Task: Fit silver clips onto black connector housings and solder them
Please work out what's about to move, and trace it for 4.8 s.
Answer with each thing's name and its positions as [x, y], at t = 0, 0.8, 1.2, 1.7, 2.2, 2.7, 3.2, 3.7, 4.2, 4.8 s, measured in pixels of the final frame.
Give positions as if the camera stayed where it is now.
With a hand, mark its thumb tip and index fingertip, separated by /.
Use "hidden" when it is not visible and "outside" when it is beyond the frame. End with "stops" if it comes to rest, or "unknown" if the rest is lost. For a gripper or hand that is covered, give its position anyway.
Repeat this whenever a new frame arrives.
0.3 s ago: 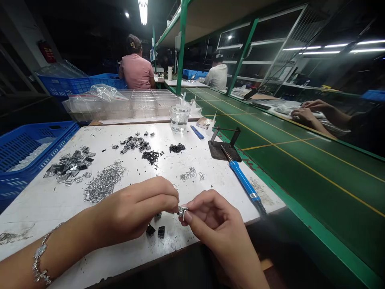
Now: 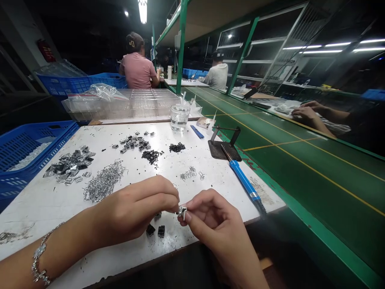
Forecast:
blue soldering iron: [239, 174] [239, 174] [239, 174] [239, 174] [239, 174] [239, 174] [239, 174] [239, 174] [263, 188] [232, 208]
black connector with silver clip: [182, 213] [181, 215] [181, 215] [180, 212] [182, 211] [183, 207] [183, 207] [168, 178] [165, 173] [166, 177]
right hand: [183, 213]/[190, 209] [181, 213]/[191, 212] [182, 213]/[190, 211] [181, 210]/[189, 208] [183, 211]/[191, 209] [183, 208]/[190, 208] [185, 203]/[192, 205] [256, 179]/[249, 164] [254, 189]/[261, 181] [226, 203]/[236, 217]

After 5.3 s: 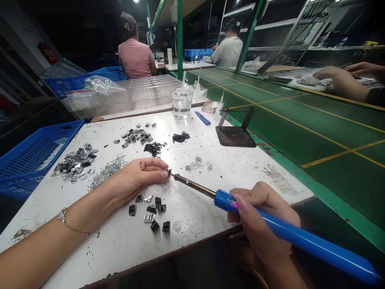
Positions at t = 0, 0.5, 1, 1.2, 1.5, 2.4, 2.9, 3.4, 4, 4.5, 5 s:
blue soldering iron: [244, 209] [298, 196] [243, 157] [243, 155] [244, 160] stops
black connector with silver clip: [169, 173] [161, 164] [124, 135] hidden hidden hidden hidden hidden hidden hidden hidden
silver connector clip: [148, 198] [148, 198] [148, 198] [148, 198] [148, 198] [175, 189] [188, 187] [181, 190] [186, 190] [185, 189] [180, 194]
tiny black plastic insert: hidden hidden hidden hidden hidden hidden hidden hidden hidden [161, 162] [169, 191]
left hand: [167, 176]/[166, 167] [163, 164]/[162, 158] [128, 137]/[126, 133] [111, 129]/[111, 128] [136, 188]/[141, 182] [173, 201]/[170, 198] [127, 145]/[129, 147] [146, 149]/[143, 153] [145, 148]/[144, 150] [160, 165]/[160, 163] [170, 197]/[174, 190]
right hand: [232, 195]/[248, 213] [291, 186]/[295, 193] [260, 162]/[234, 152] [255, 160]/[235, 149] [265, 147]/[255, 130] [168, 191]/[172, 190] [184, 186]/[189, 186] [179, 195]/[179, 188] [183, 190]/[182, 183] [182, 192]/[183, 182] [177, 198]/[176, 189]

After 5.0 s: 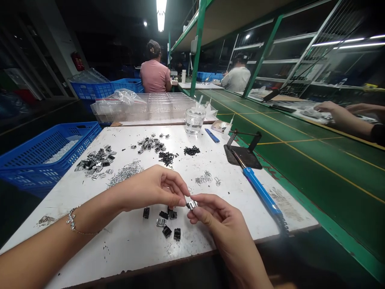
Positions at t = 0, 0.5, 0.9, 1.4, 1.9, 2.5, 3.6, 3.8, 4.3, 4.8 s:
blue soldering iron: [254, 181] [254, 181] [254, 181] [254, 181] [257, 184] [257, 226] [244, 223] [243, 223] [257, 178] [247, 179]
silver connector clip: [191, 204] [192, 205] [196, 200] [187, 200] [177, 175] [174, 174] [176, 178] [176, 178] [179, 183] [186, 189]
left hand: [188, 204]/[190, 199] [193, 204]/[193, 203] [193, 199]/[198, 203] [187, 202]/[186, 205] [180, 174]/[178, 177] [175, 172]/[176, 176] [178, 176]/[174, 181] [178, 177]/[174, 181] [186, 187]/[182, 181] [190, 195]/[189, 177]
right hand: [193, 206]/[191, 198] [194, 208]/[193, 200] [196, 205]/[200, 202] [199, 223]/[191, 197] [269, 187]/[247, 182] [248, 218]/[251, 222] [235, 215]/[239, 218] [232, 216]/[237, 219] [251, 176]/[247, 170] [257, 177]/[239, 163]

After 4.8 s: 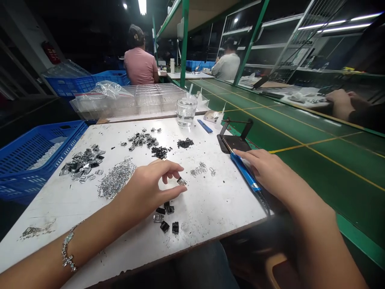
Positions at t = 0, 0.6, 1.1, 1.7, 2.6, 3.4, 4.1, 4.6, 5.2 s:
silver connector clip: [182, 182] [193, 186] [199, 186] [204, 185] [203, 196] [208, 205] [208, 208] [202, 194] [177, 167]
tiny black plastic insert: hidden hidden hidden [180, 144] [192, 184] [204, 204] hidden hidden hidden
left hand: [186, 188]/[184, 171] [186, 192]/[188, 175] [176, 147]/[175, 146] [185, 144]/[182, 145] [195, 184]/[191, 182] [201, 200]/[205, 206] [201, 202]/[210, 207] [204, 204]/[206, 207] [177, 166]/[174, 171]
right hand: [251, 163]/[233, 151] [195, 191]/[195, 186] [201, 190]/[202, 191] [210, 181]/[204, 180] [204, 193]/[201, 192] [211, 196]/[202, 202] [212, 198]/[204, 205] [200, 191]/[202, 188] [263, 172]/[238, 170]

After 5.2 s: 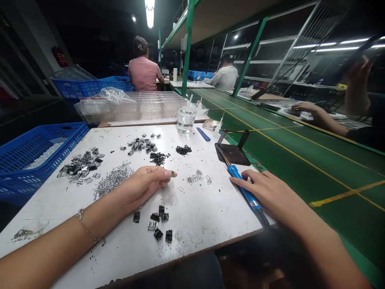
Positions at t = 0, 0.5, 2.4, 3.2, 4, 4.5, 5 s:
blue soldering iron: [239, 180] [243, 218] [277, 195] hidden [246, 178] stops
silver connector clip: [173, 174] [168, 172] [172, 174] [189, 186] [213, 185] [203, 189] [196, 193]
small wire spring clip: hidden hidden hidden hidden [184, 188] [193, 182] [194, 190]
left hand: [173, 173]/[170, 178] [168, 170]/[169, 171] [170, 173]/[168, 178] [185, 192]/[194, 181] [185, 192]/[189, 188] [192, 184]/[192, 186] [196, 191]/[194, 190]
right hand: [257, 182]/[234, 179] [238, 214]/[244, 213] [263, 195]/[265, 185] [229, 169]/[220, 158] [216, 187]/[211, 182] [207, 193]/[204, 187] [196, 197]/[196, 195]

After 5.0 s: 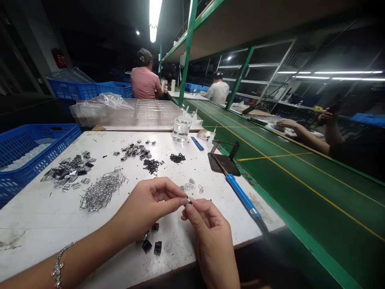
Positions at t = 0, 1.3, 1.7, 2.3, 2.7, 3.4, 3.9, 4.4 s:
blue soldering iron: [236, 187] [236, 187] [236, 187] [236, 187] [236, 187] [236, 187] [236, 187] [255, 198]
silver connector clip: [188, 201] [182, 212] [180, 217] [178, 223] [181, 218] [183, 215] [180, 207] [165, 184]
left hand: [188, 199]/[186, 198] [177, 217]/[177, 222] [173, 220]/[175, 223] [170, 221]/[171, 235] [172, 222]/[177, 222] [177, 222]/[185, 211] [179, 209]/[182, 206] [164, 182]/[165, 184]
right hand: [188, 205]/[188, 204] [185, 214]/[183, 205] [182, 219]/[184, 212] [183, 228]/[181, 222] [185, 224]/[185, 217] [183, 218]/[187, 212] [252, 194]/[247, 181] [248, 196]/[250, 192]

